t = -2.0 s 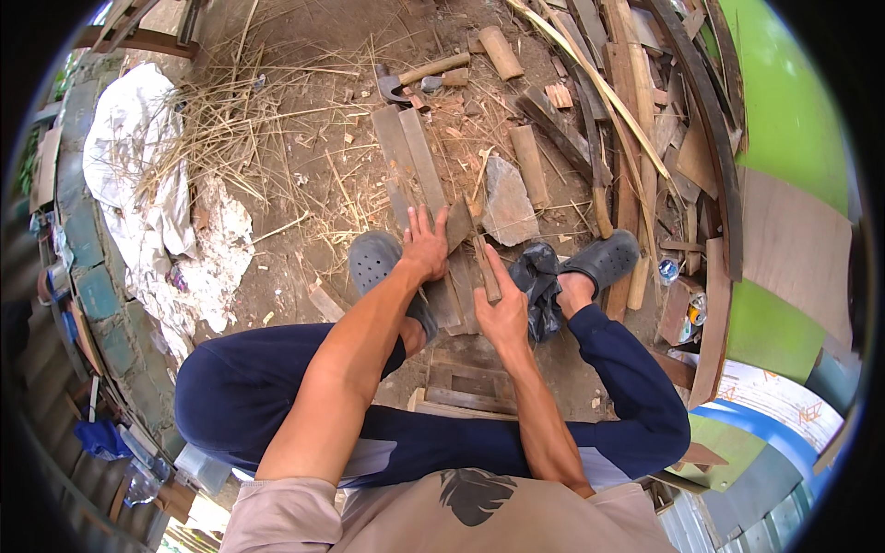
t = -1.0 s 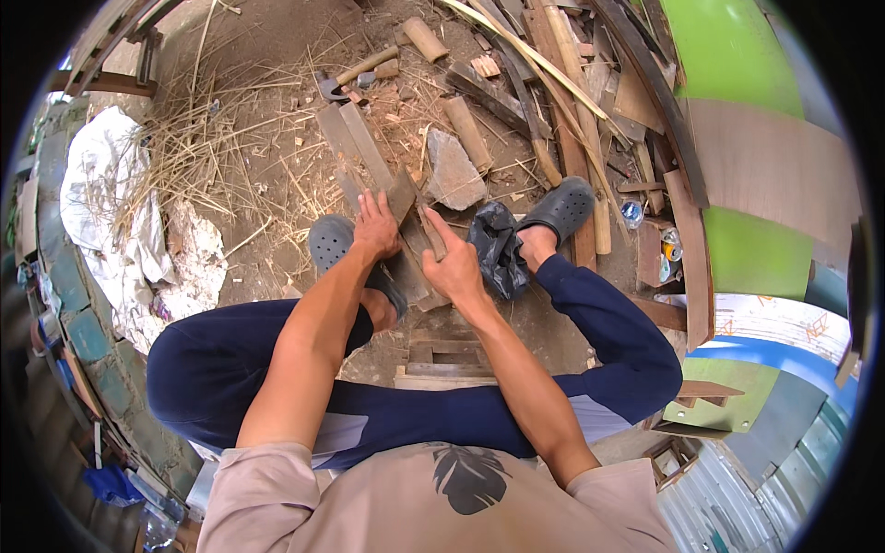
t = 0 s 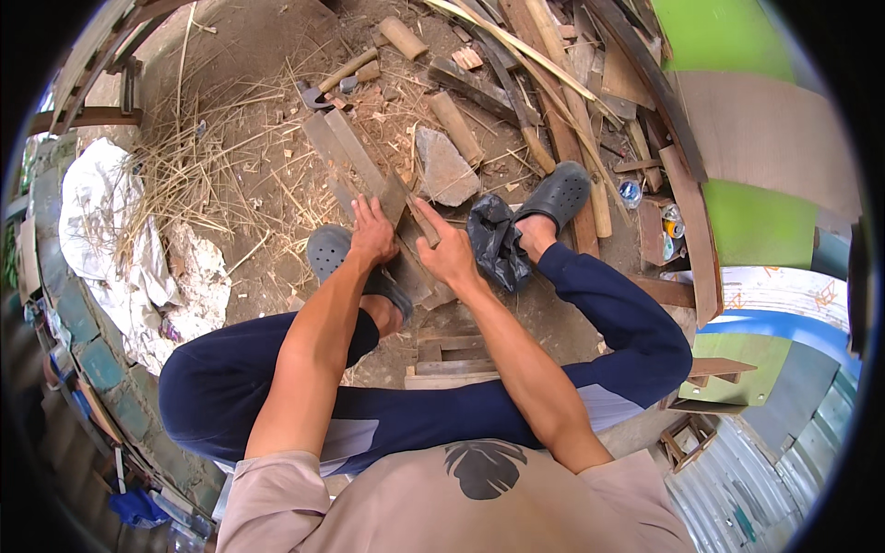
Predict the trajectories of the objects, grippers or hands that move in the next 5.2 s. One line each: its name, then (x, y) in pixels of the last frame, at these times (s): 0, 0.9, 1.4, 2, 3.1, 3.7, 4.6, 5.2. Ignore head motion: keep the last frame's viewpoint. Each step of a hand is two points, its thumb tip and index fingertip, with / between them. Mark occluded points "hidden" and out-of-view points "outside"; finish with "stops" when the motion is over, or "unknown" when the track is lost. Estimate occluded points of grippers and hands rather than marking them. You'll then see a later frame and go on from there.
hand saw: (412, 205) (459, 271) (419, 206) (455, 268) (435, 220) (417, 204) (423, 203) (431, 211)
right hand: (423, 239)/(419, 197) (483, 326)/(475, 281) (434, 249)/(430, 207) (482, 316)/(474, 273) (462, 271)/(451, 232) (432, 236)/(428, 199) (428, 240)/(438, 204) (450, 257)/(443, 219)

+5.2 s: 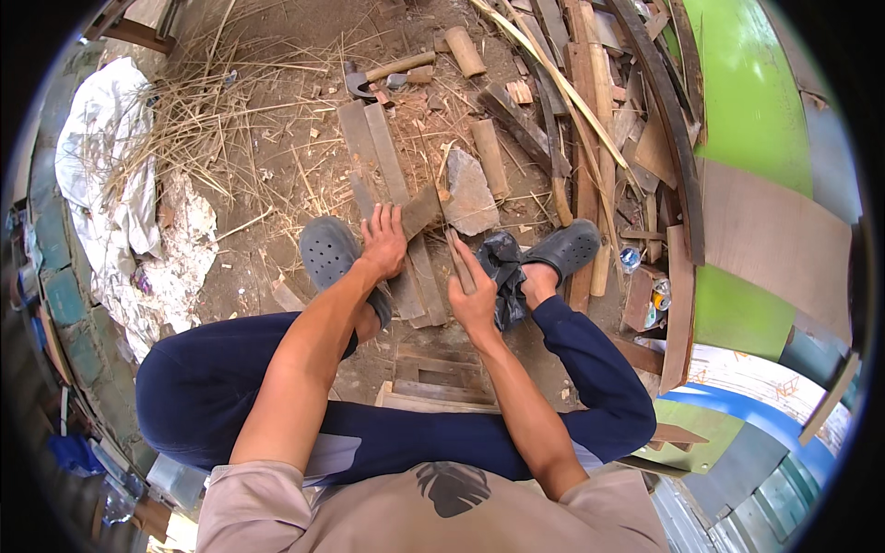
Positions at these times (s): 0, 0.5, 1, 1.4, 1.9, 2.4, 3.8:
hand saw: (449, 238) (454, 233) (456, 272) (468, 305) (469, 282) (465, 283) (445, 268)
left hand: (395, 252)/(394, 205) (398, 257)/(397, 208) (398, 261)/(397, 213) (395, 257)/(394, 209) (395, 254)/(391, 204) (403, 266)/(400, 219) (409, 191)/(399, 192)
right hand: (457, 287)/(460, 248) (452, 276)/(461, 235) (455, 322)/(466, 279) (468, 361)/(479, 316) (470, 338)/(477, 292) (466, 332)/(477, 283) (452, 313)/(457, 270)

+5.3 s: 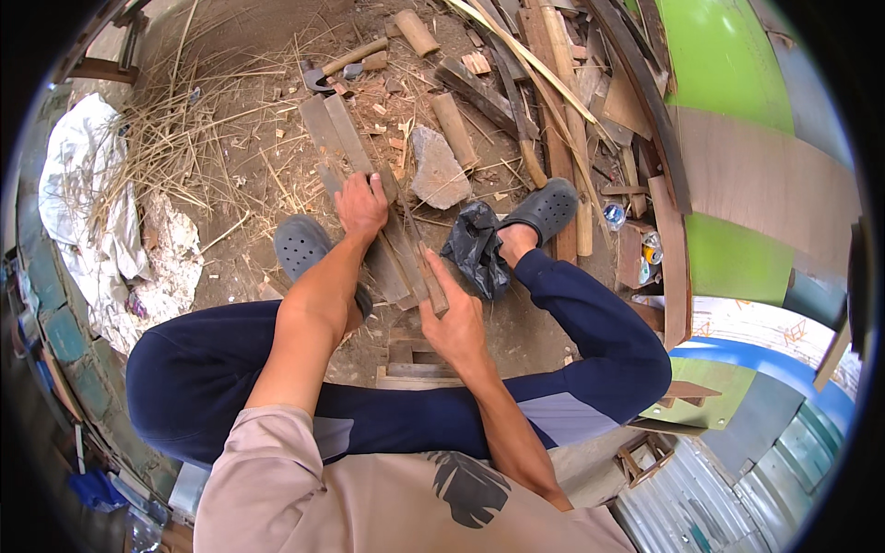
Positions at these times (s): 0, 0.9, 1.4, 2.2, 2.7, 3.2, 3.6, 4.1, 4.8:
short wooden plank: (382, 189) (385, 198) (363, 185) (357, 180) (379, 183) (383, 182) (382, 182) (382, 190) (376, 192)
hand saw: (419, 249) (431, 257) (413, 240) (419, 226) (423, 228) (418, 208) (415, 223) (434, 278) (431, 253)
left hand: (378, 177)/(370, 180) (376, 185)/(369, 186) (362, 182)/(346, 181) (353, 226)/(332, 175) (390, 221)/(356, 180) (399, 225)/(358, 177) (390, 218)/(357, 175) (391, 227)/(356, 181) (391, 241)/(354, 197)
right hand: (429, 312)/(433, 259) (443, 309)/(441, 264) (433, 284)/(428, 244) (430, 276)/(432, 236) (433, 275)/(438, 234) (424, 255)/(431, 212) (424, 263)/(432, 222) (447, 330)/(453, 280) (444, 323)/(448, 269)

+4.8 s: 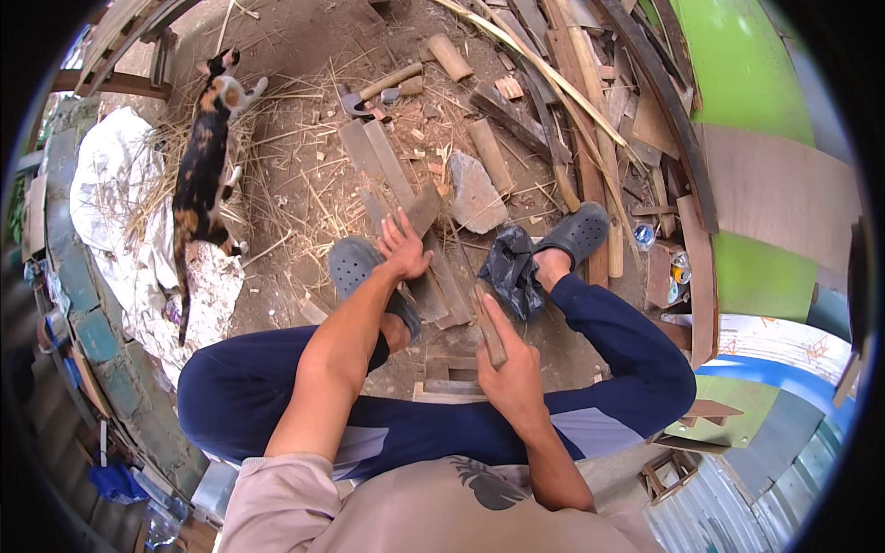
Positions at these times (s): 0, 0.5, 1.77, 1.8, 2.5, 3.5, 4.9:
hand saw: (473, 283) (458, 229) (457, 232) (456, 231) (477, 297) (453, 242) (487, 297)
right hand: (484, 348)/(488, 298) (462, 270)/(465, 229) (454, 267)/(459, 226) (455, 268)/(460, 227) (488, 337)/(488, 294) (460, 284)/(462, 241) (483, 317)/(488, 272)

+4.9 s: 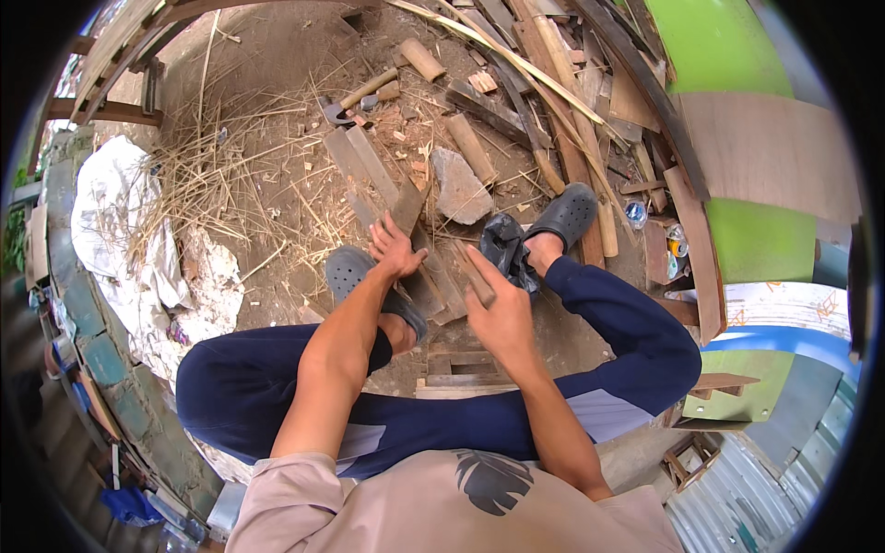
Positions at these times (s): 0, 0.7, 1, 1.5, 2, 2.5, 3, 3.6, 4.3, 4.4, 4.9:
short wooden plank: (405, 213) (401, 212) (399, 223) (395, 218) (403, 231) (387, 232) (405, 234) stops
hand saw: (455, 249) (469, 225) (455, 225) (443, 212) stops
machete with wooden handle: (528, 123) (528, 123) (528, 123) (528, 123) (517, 112) (439, 192) (406, 199) (410, 189) (412, 190) (421, 169) (439, 154)
left hand: (427, 255)/(383, 216) (411, 241)/(376, 208) (410, 249)/(373, 241) (392, 246)/(365, 240) (411, 268)/(374, 263) (386, 256)/(361, 266) (399, 255)/(378, 268) (394, 254)/(376, 266) (391, 256)/(375, 267) stops
right hand: (471, 293)/(472, 248) (469, 296)/(470, 243) (470, 309)/(464, 264) (550, 186)/(565, 166) (536, 161)/(553, 159) (470, 223)/(484, 222) (451, 243)/(463, 243) (452, 247)/(459, 254) (441, 247)/(449, 255) stops

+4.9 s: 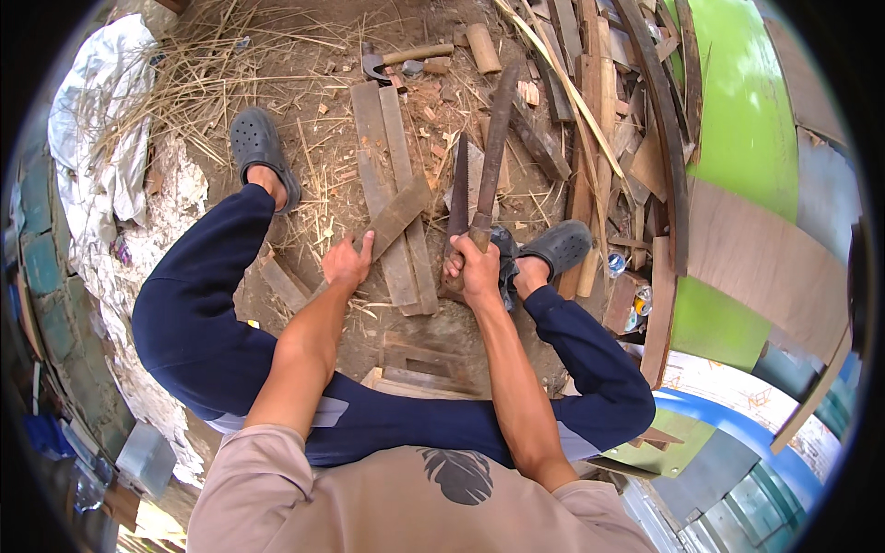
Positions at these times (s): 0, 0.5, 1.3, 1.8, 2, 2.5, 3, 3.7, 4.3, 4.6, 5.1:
machete with wooden handle: (494, 159) (477, 166) (496, 164) (442, 204) (468, 170) (520, 151) (451, 195) (464, 192) (455, 197) (452, 193) (511, 161)
right hand: (448, 240)/(452, 250) (439, 246)/(442, 252) (441, 242)/(448, 253) (431, 248)/(435, 255) (438, 245)/(444, 253) (461, 232)/(468, 245) (440, 236)/(445, 246) (441, 241)/(446, 251) (442, 233)/(446, 240) (448, 228)/(444, 240) (458, 225)/(461, 237)

